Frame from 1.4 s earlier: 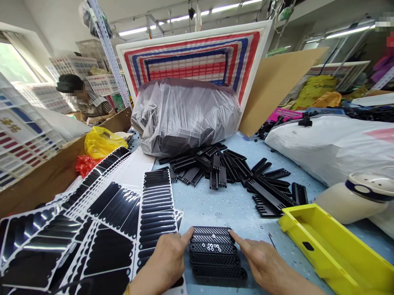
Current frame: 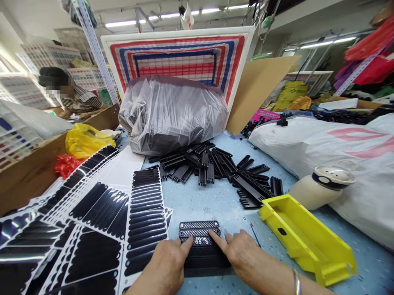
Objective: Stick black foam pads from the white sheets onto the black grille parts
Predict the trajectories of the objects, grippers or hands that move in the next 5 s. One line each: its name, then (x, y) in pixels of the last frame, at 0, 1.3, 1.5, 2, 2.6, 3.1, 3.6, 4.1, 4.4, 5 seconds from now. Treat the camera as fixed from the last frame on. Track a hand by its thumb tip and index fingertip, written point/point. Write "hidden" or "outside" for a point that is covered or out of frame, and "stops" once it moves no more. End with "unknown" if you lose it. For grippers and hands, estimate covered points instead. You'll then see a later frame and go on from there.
left hand: (176, 258)/(192, 237) (170, 255)/(189, 233) (165, 252)/(186, 231) (163, 252)/(182, 231) (164, 255)/(184, 231) (160, 257)/(183, 232) (157, 248)/(181, 232) stops

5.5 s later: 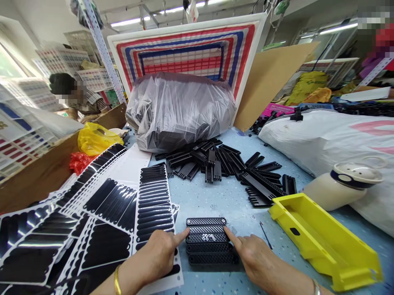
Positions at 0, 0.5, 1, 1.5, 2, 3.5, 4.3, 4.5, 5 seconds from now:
left hand: (167, 248)/(189, 229) (174, 239)/(191, 230) (173, 237)/(190, 227) (176, 242)/(191, 230) (187, 259)/(205, 239) (183, 257)/(200, 239) (182, 257)/(201, 237) (184, 257)/(201, 238) (182, 253)/(199, 237)
right hand: (251, 255)/(223, 228) (249, 253)/(221, 226) (250, 254)/(222, 227) (244, 245)/(222, 229) (241, 263)/(214, 242) (254, 262)/(225, 237) stops

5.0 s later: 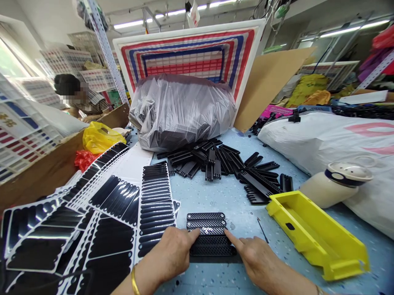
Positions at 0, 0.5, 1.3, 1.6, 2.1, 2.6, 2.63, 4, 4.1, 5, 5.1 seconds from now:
left hand: (183, 245)/(199, 231) (170, 252)/(192, 231) (171, 251)/(189, 232) (169, 253)/(188, 231) (191, 244)/(206, 230) (199, 232)/(203, 239) (199, 232)/(203, 239) (190, 243)/(197, 252) (189, 246)/(197, 250) (186, 250)/(198, 242) (186, 251)/(198, 242)
right hand: (250, 254)/(223, 231) (249, 254)/(223, 230) (249, 253)/(223, 231) (248, 251)/(223, 230) (233, 246)/(211, 230) (217, 232)/(215, 241) (218, 232)/(216, 241) (247, 267)/(221, 242) (248, 268)/(221, 241) (256, 268)/(226, 242) (256, 266)/(226, 241)

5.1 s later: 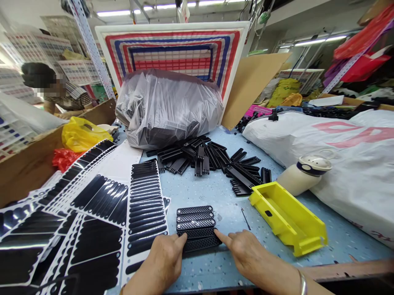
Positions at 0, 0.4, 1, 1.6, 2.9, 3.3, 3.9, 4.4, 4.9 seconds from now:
left hand: (176, 244)/(188, 235) (175, 246)/(187, 234) (176, 246)/(187, 235) (174, 248)/(187, 234) (162, 256)/(180, 234) (165, 249)/(177, 241) (165, 249)/(180, 231) (175, 235)/(179, 238) (176, 233)/(179, 239)
right hand: (240, 251)/(214, 231) (230, 241)/(214, 229) (229, 240)/(214, 229) (232, 239)/(213, 230) (238, 249)/(213, 233) stops

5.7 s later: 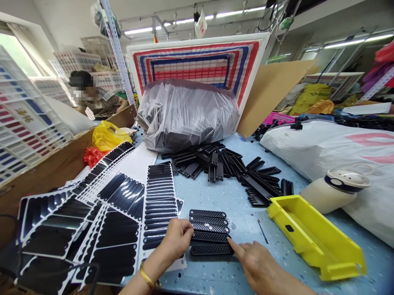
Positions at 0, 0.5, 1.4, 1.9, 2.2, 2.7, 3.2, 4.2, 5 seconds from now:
left hand: (190, 229)/(193, 237) (177, 248)/(194, 235) (171, 247)/(191, 235) (201, 226)/(202, 229) (201, 225)/(202, 232) (194, 249)/(196, 262) (195, 250)/(200, 256) (189, 264)/(202, 251) (189, 264)/(202, 251)
right hand: (252, 261)/(225, 241) (253, 263)/(225, 241) (253, 258)/(226, 241) (215, 228)/(214, 233) (216, 228)/(214, 236) (233, 250)/(227, 253) (241, 256)/(229, 253) (256, 281)/(228, 249) (266, 287)/(232, 250)

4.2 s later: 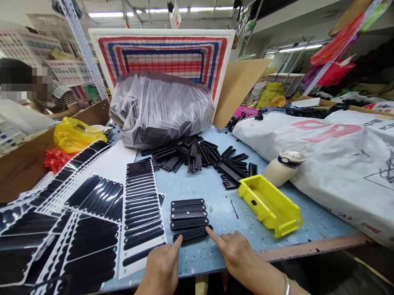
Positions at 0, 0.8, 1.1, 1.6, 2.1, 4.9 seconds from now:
left hand: (171, 251)/(183, 236) (171, 251)/(183, 236) (171, 251)/(183, 236) (169, 253)/(180, 235) (163, 255)/(176, 236) (110, 266)/(117, 252)
right hand: (229, 250)/(206, 229) (236, 253)/(209, 229) (236, 257)/(209, 230) (226, 247)/(209, 228) (226, 246)/(208, 229) (137, 227)/(138, 231)

